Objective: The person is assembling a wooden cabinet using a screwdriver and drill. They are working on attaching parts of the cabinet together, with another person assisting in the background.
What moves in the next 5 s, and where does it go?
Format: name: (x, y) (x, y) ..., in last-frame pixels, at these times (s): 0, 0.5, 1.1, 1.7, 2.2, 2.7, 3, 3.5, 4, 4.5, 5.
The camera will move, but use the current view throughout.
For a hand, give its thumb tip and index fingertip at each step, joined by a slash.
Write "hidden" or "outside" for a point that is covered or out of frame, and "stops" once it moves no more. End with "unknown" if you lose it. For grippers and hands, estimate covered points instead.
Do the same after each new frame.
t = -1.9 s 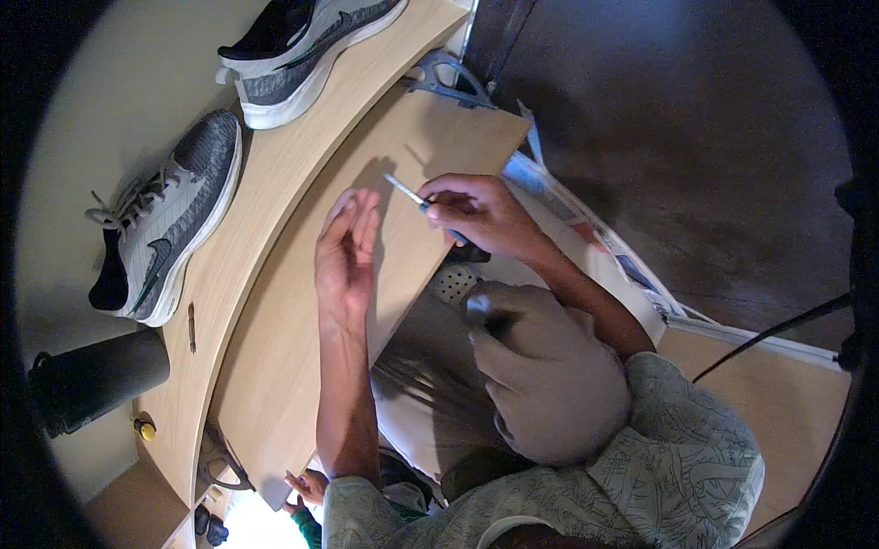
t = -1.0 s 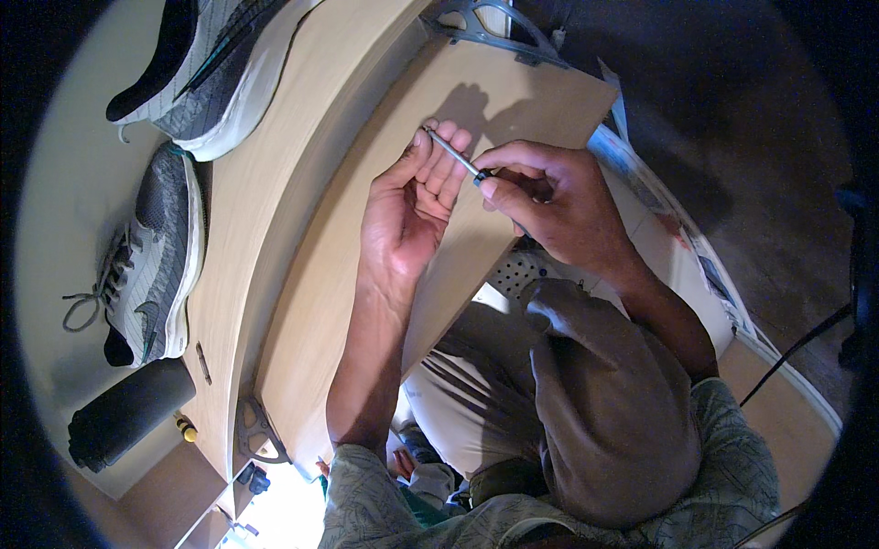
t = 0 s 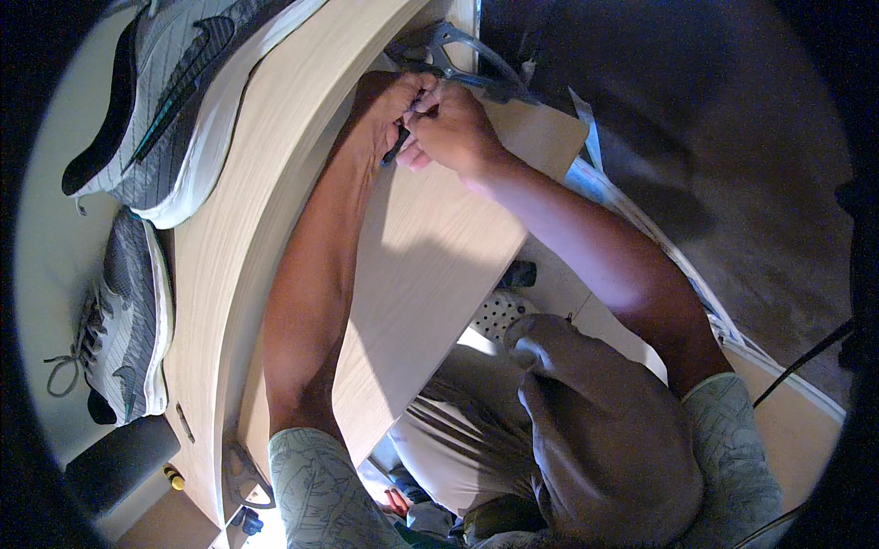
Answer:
black-handled screwdriver: (404, 132) (420, 105) (411, 115) (422, 105) (419, 105) (418, 106) (401, 120) (401, 126) (406, 133) stops
left hand: (434, 78)/(442, 95) (432, 78)/(441, 97) (401, 126)/(407, 150) (422, 117)/(411, 118) (418, 117)/(401, 113) (414, 113)/(404, 115) (406, 123)/(395, 121) (399, 135)/(389, 133) (406, 139)/(398, 142) (407, 137)/(395, 139) (399, 141)/(392, 147)
right hand: (408, 116)/(404, 114) (411, 107)/(410, 101) (410, 103)/(417, 105) (575, 187)/(580, 177) (558, 195)/(548, 189) (562, 183)/(568, 163) (417, 118)/(403, 110) (409, 121)/(413, 113) (408, 126)/(413, 119) stops

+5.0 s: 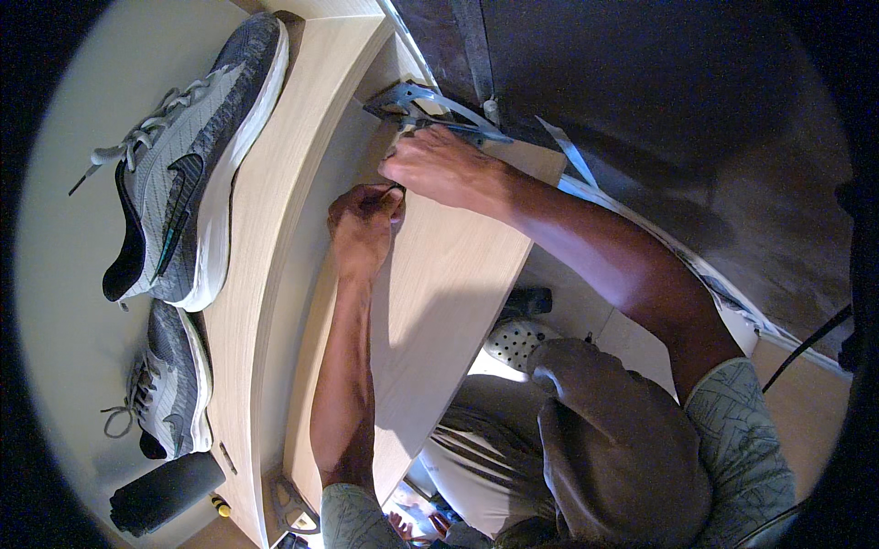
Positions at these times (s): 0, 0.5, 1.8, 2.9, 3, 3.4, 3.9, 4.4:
black-handled screwdriver: (397, 187) (396, 187) (404, 158) (405, 157) (405, 156) (407, 154) (402, 154) (391, 173)
left hand: (394, 193)/(390, 199) (394, 190)/(390, 201) (405, 175)/(392, 171) (404, 176)/(392, 177) (406, 171)/(391, 175) (406, 170)/(394, 177) (405, 168)/(389, 164) (406, 179)/(382, 188)
right hand: (398, 177)/(401, 173) (398, 178)/(398, 168) (555, 213)/(549, 211) (545, 209)/(539, 205) (547, 208)/(542, 203) (549, 206)/(543, 204) (544, 205)/(533, 200) (579, 189)/(574, 186)

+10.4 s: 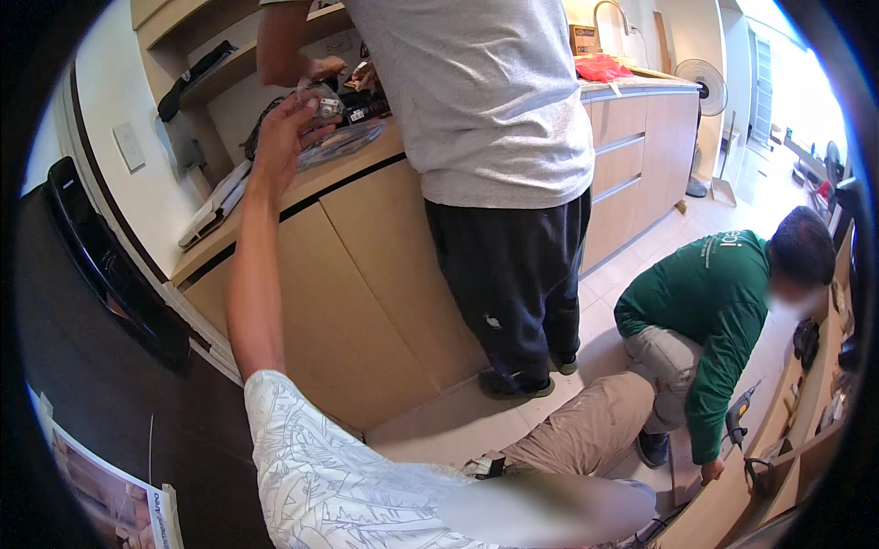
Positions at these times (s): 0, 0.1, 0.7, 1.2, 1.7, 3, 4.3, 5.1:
black-handled screwdriver: hidden hidden hidden (719, 445) (727, 454) (726, 480) (724, 481) (711, 491)
small clear plastic bag of hardware: (321, 106) (326, 105) (654, 360) (700, 411) (712, 418) (716, 450) (716, 450) (705, 462)
left hand: (313, 99)/(321, 97) (318, 99)/(328, 95) (649, 388)/(662, 357) (688, 435)/(700, 411) (696, 436)/(707, 417) (708, 453)/(715, 442) (702, 463)/(714, 448) (699, 456)/(704, 457)

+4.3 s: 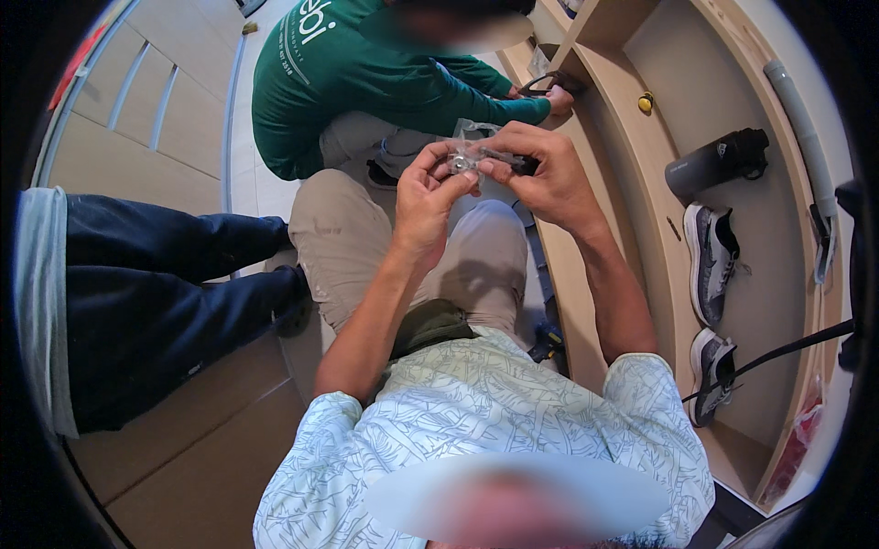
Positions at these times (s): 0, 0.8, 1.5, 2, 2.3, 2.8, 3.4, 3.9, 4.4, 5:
black-handled screwdriver: (519, 162) (519, 182) (549, 159) (552, 176) (538, 192) (556, 190) (573, 178) (569, 180) (562, 189) (545, 219)
small clear plastic bag of hardware: (468, 151) (474, 169) (499, 167) (503, 170) (504, 178) (531, 178) (552, 164) (536, 172) (536, 175) (525, 207)
left hand: (472, 174)/(466, 148) (461, 170)/(471, 162) (492, 182)/(490, 158) (496, 179)/(491, 163) (500, 187)/(492, 168) (531, 190)/(530, 168) (547, 174)/(541, 156) (540, 185)/(535, 163) (537, 189)/(541, 172) (520, 221)/(525, 199)
right hand: (487, 172)/(480, 148) (494, 187)/(487, 163) (517, 153)/(512, 165) (518, 177)/(517, 166) (518, 190)/(522, 180) (541, 188)/(541, 177) (552, 177)/(559, 161) (554, 179)/(550, 173) (554, 190)/(549, 177) (542, 223)/(535, 212)

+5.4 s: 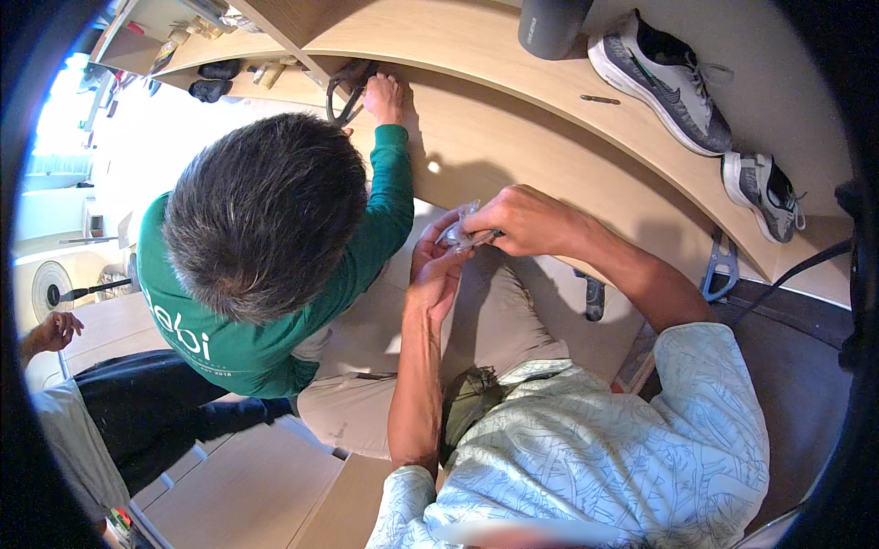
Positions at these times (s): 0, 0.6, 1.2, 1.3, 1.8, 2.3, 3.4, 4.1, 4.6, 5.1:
black-handled screwdriver: (483, 237) (488, 258) (486, 255) (490, 247) (514, 212) (511, 215) (490, 180) (486, 180) (495, 187) (483, 192)
small clear plastic bag of hardware: (457, 231) (473, 253) (467, 241) (466, 238) (465, 218) (468, 219) (460, 194) (451, 200) (435, 197) (442, 177)
left hand: (468, 247)/(456, 210) (480, 260)/(474, 239) (477, 253)/(463, 228) (477, 250)/(463, 224) (474, 236)/(461, 206) (478, 237)/(463, 207) (464, 200)/(456, 182) (463, 208)/(451, 183) (440, 194)/(443, 176) (434, 186)/(446, 169)
right hand: (484, 240)/(475, 235) (495, 254)/(480, 252) (496, 252)/(468, 237) (494, 246)/(465, 228) (486, 221)/(476, 205) (481, 224)/(474, 206) (470, 180)/(464, 172) (470, 203)/(456, 186) (467, 211)/(451, 197) (461, 219)/(453, 207)

